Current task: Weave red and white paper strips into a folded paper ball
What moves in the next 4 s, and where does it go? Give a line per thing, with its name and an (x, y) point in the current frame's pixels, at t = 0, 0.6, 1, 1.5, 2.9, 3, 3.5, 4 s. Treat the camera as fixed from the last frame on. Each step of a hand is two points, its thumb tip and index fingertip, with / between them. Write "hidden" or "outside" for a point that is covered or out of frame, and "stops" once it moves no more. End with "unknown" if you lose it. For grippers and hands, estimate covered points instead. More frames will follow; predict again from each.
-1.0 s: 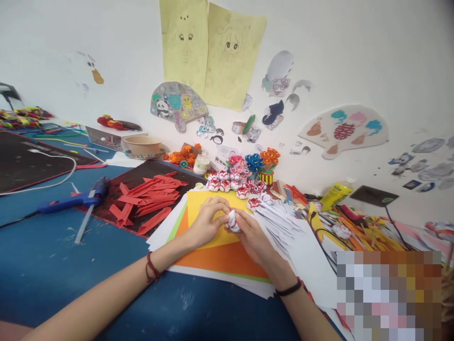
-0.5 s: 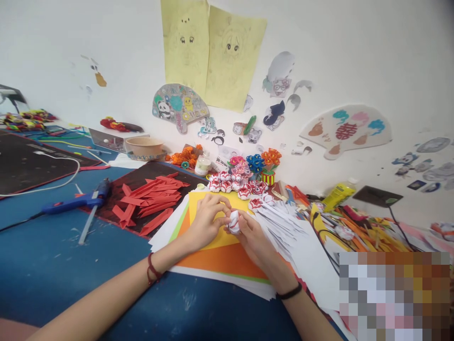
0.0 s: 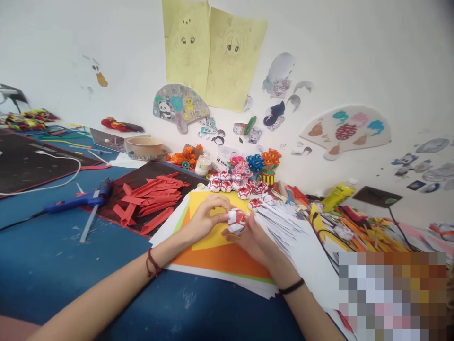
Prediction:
red and white woven paper ball: (236, 222) (240, 218) (239, 218) (239, 228) (238, 220) (236, 218) (238, 217) (240, 210)
left hand: (235, 214)/(231, 217) (228, 212)/(224, 218) (231, 221)/(224, 229) (235, 229)/(231, 233) (237, 230)/(242, 212) (236, 227)/(240, 206) (236, 223)/(238, 206) (235, 215)/(232, 207)
right hand: (250, 212)/(231, 210) (234, 222)/(236, 206) (232, 224)/(234, 208) (242, 213)/(229, 216) (248, 209)/(236, 207) (246, 210)/(237, 206) (246, 212)/(240, 211) (248, 211)/(241, 199)

